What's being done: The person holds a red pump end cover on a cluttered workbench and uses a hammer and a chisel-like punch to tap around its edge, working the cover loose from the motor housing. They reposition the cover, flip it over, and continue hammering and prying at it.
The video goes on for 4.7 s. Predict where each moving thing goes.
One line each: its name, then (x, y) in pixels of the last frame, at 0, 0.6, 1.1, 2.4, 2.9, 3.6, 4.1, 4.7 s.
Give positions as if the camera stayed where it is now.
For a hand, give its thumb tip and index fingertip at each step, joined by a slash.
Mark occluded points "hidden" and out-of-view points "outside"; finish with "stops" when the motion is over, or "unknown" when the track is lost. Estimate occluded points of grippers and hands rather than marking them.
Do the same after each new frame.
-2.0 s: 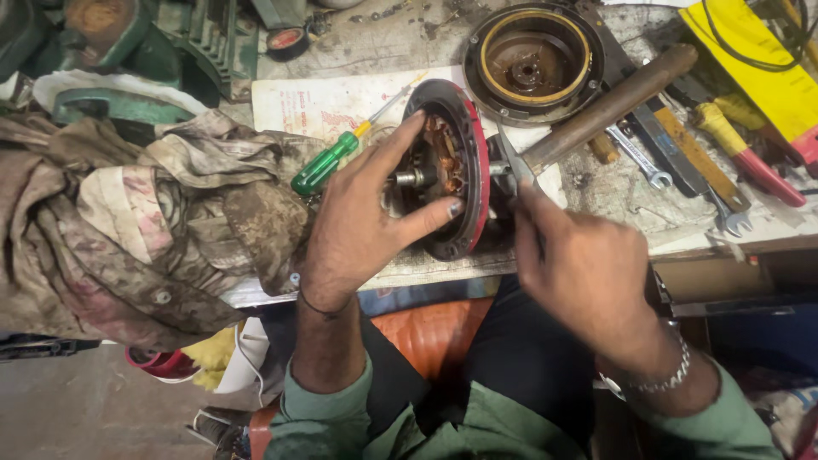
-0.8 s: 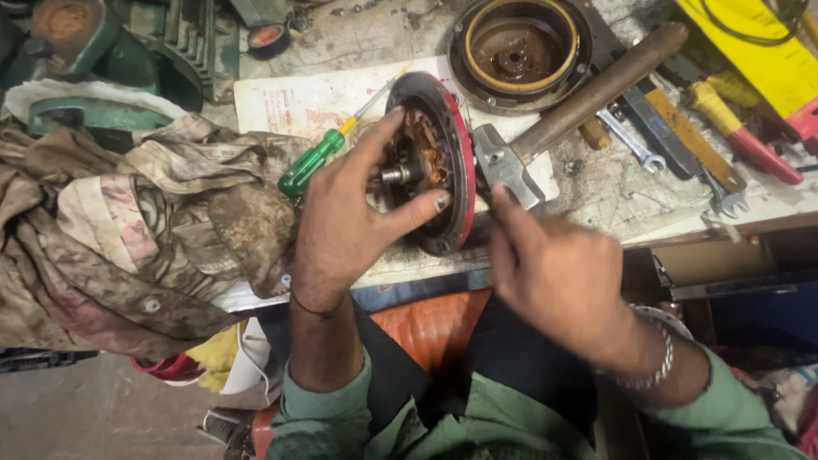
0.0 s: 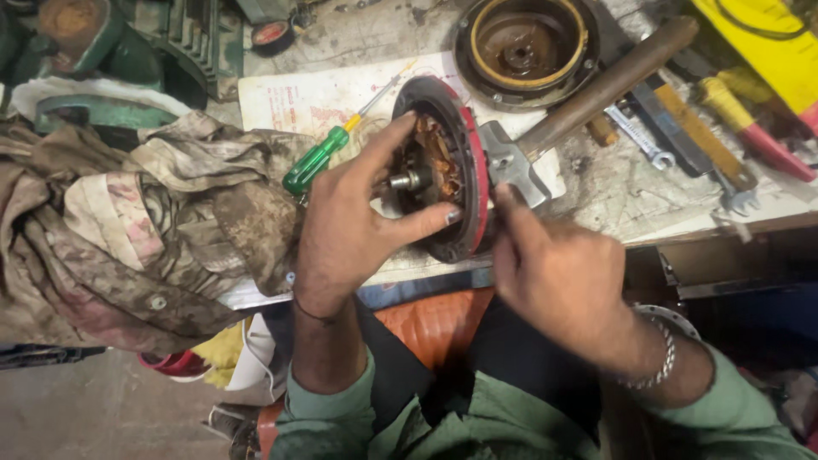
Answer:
red-rimmed motor end cover with copper windings and shaft: (444, 167) (445, 172) (516, 218) (454, 270) (770, 284) (648, 356) hidden hidden
thin metal file with yellow and black handle: (498, 198) (517, 186) (585, 243) (582, 285) outside (760, 348) outside hidden
left hand: (458, 213)/(414, 113) (461, 227)/(413, 117) (535, 285)/(467, 141) (469, 348)/(377, 166) (789, 439)/(661, 97) outside/(539, 151) unknown
right hand: (513, 222)/(507, 178) (527, 236)/(528, 195) (602, 298)/(607, 242) (585, 365)/(582, 296) outside outside/(787, 354) outside unknown

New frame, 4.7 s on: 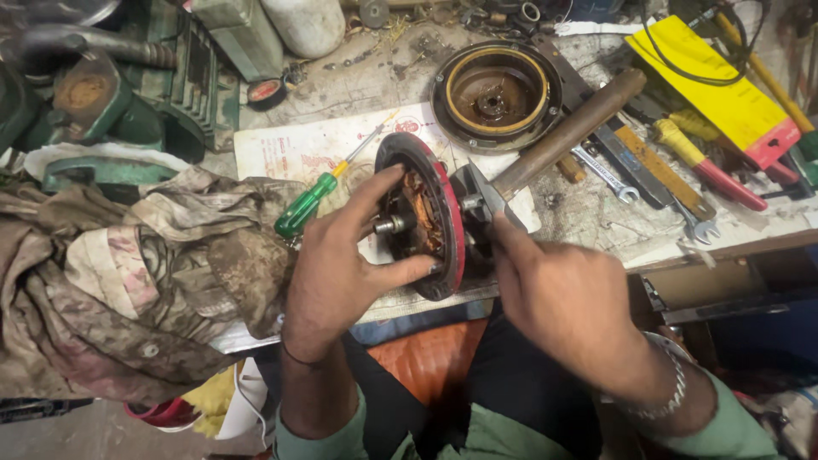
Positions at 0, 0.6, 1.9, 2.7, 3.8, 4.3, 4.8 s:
red-rimmed motor end cover with copper windings and shaft: (423, 215) (409, 134) (379, 160) (349, 180) (385, 212) (392, 217) (401, 228)
thin metal file with yellow and black handle: (493, 217) (479, 146) (437, 192) (389, 192) (442, 222) (447, 218) (463, 252)
left hand: (432, 267)/(397, 169) (425, 180)/(374, 79) (389, 180)/(344, 119) (358, 197)/(330, 154) (401, 243)/(357, 172) (406, 252)/(364, 181) (418, 265)/(376, 189)
right hand: (500, 266)/(497, 223) (489, 216)/(488, 160) (449, 224)/(444, 182) (395, 214)/(392, 189) (446, 247)/(443, 213) (455, 261)/(450, 225) (467, 276)/(461, 237)

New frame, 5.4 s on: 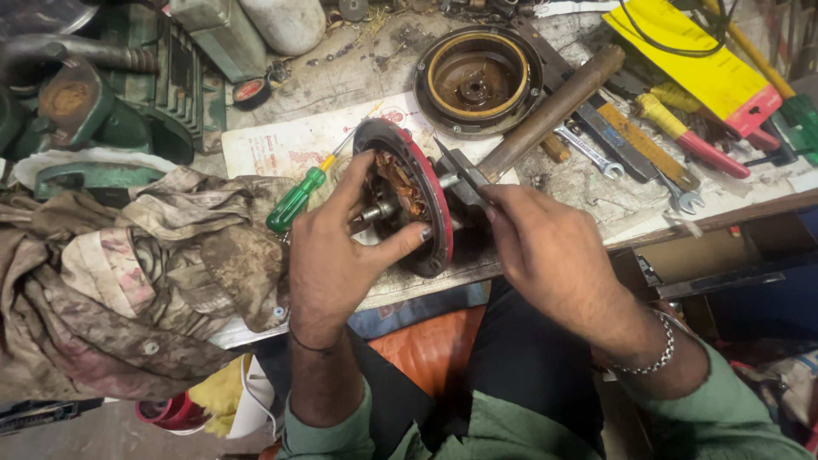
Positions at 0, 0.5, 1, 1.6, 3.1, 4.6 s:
red-rimmed motor end cover with copper windings and shaft: (405, 195) (413, 197) (412, 215) (430, 208) (485, 210) (472, 188)
thin metal file with yellow and black handle: (477, 192) (487, 214) (469, 203) (487, 196) (541, 197) (536, 227)
left hand: (426, 234)/(372, 151) (436, 235)/(378, 153) (435, 254)/(374, 169) (455, 248)/(393, 163) (510, 261)/(453, 169) (489, 231)/(431, 144)
right hand: (493, 223)/(491, 197) (492, 234)/(485, 204) (484, 238)/(480, 206) (504, 240)/(498, 207) (554, 242)/(549, 214) (544, 248)/(540, 212)

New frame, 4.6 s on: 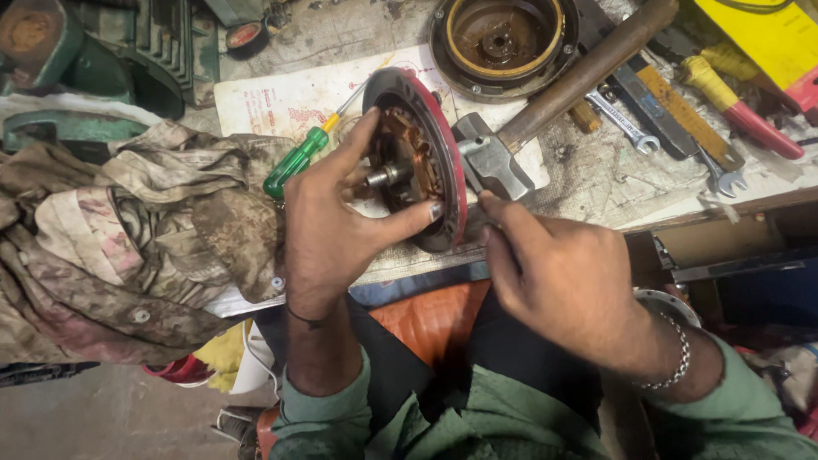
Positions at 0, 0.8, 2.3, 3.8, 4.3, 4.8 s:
thin metal file with yellow and black handle: (486, 204) (484, 168) (492, 198) (483, 195) (481, 174) (473, 162)
left hand: (432, 205)/(374, 104) (428, 190)/(374, 96) (433, 226)/(383, 97) (431, 192)/(377, 98) (434, 197)/(377, 99) (429, 199)/(375, 101)
right hand: (492, 227)/(491, 188) (489, 209)/(491, 183) (498, 225)/(498, 194) (488, 219)/(493, 193) stops

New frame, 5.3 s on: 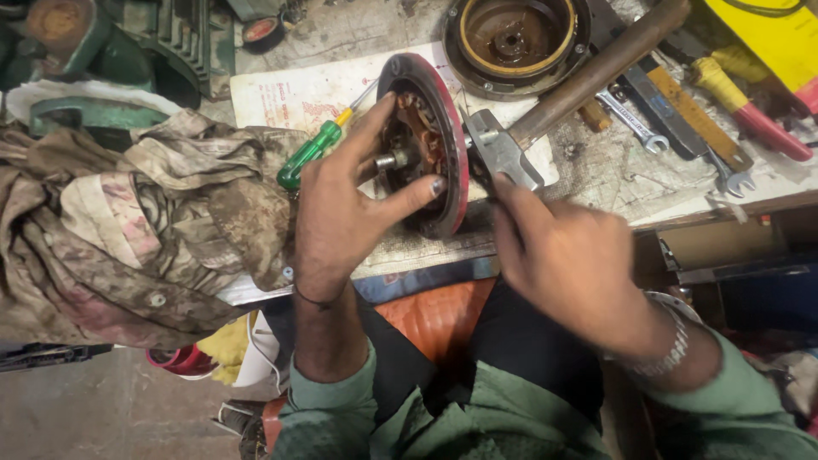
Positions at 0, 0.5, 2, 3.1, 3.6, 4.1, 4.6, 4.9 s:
thin metal file with yellow and black handle: (495, 179) (493, 206) (497, 174) (495, 168) (503, 173) (502, 193) (508, 162) (519, 176)
left hand: (439, 186)/(387, 95) (434, 180)/(384, 99) (438, 211)/(397, 92) (446, 191)/(410, 91) (441, 176)/(407, 88) (431, 176)/(390, 90) (442, 189)/(397, 92) (448, 201)/(410, 95)
right hand: (498, 212)/(496, 178) (498, 233)/(498, 204) (508, 223)/(511, 198) (505, 219)/(507, 187) (506, 222)/(511, 187) (506, 216)/(509, 184) (518, 203)/(521, 182) (528, 209)/(530, 188)

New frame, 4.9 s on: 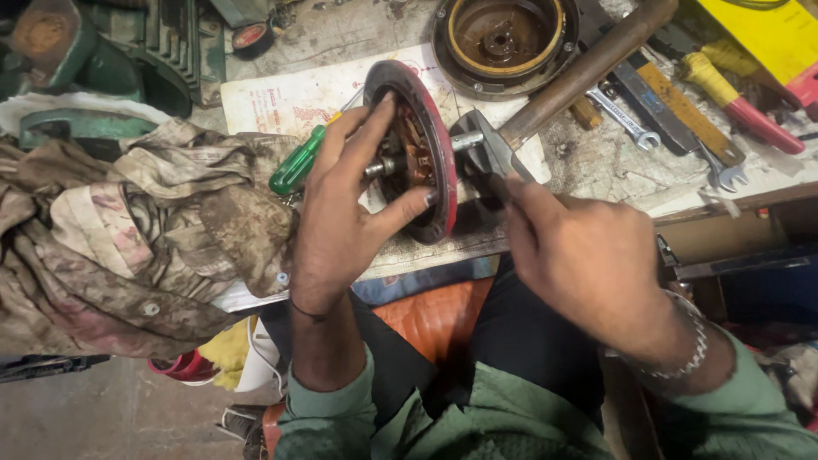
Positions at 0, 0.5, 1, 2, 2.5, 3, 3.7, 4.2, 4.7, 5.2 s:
thin metal file with yellow and black handle: (502, 175) (503, 165) (498, 162) (503, 179) (512, 181) (516, 179) (499, 166) (504, 179) (516, 193) (513, 169)
left hand: (430, 202)/(388, 97) (434, 215)/(398, 108) (442, 226)/(410, 127) (429, 193)/(382, 102) (432, 184)/(387, 92) (434, 171)/(385, 90) (431, 188)/(379, 97) (430, 178)/(377, 90) (439, 218)/(404, 120) (428, 230)/(416, 128)
right hand: (512, 208)/(514, 187) (509, 197)/(511, 173) (506, 196)/(507, 173) (503, 202)/(508, 179) (514, 208)/(518, 181) (520, 208)/(524, 182) (506, 203)/(511, 178) (502, 206)/(507, 180) (519, 218)/(523, 196) (517, 194)/(520, 171)

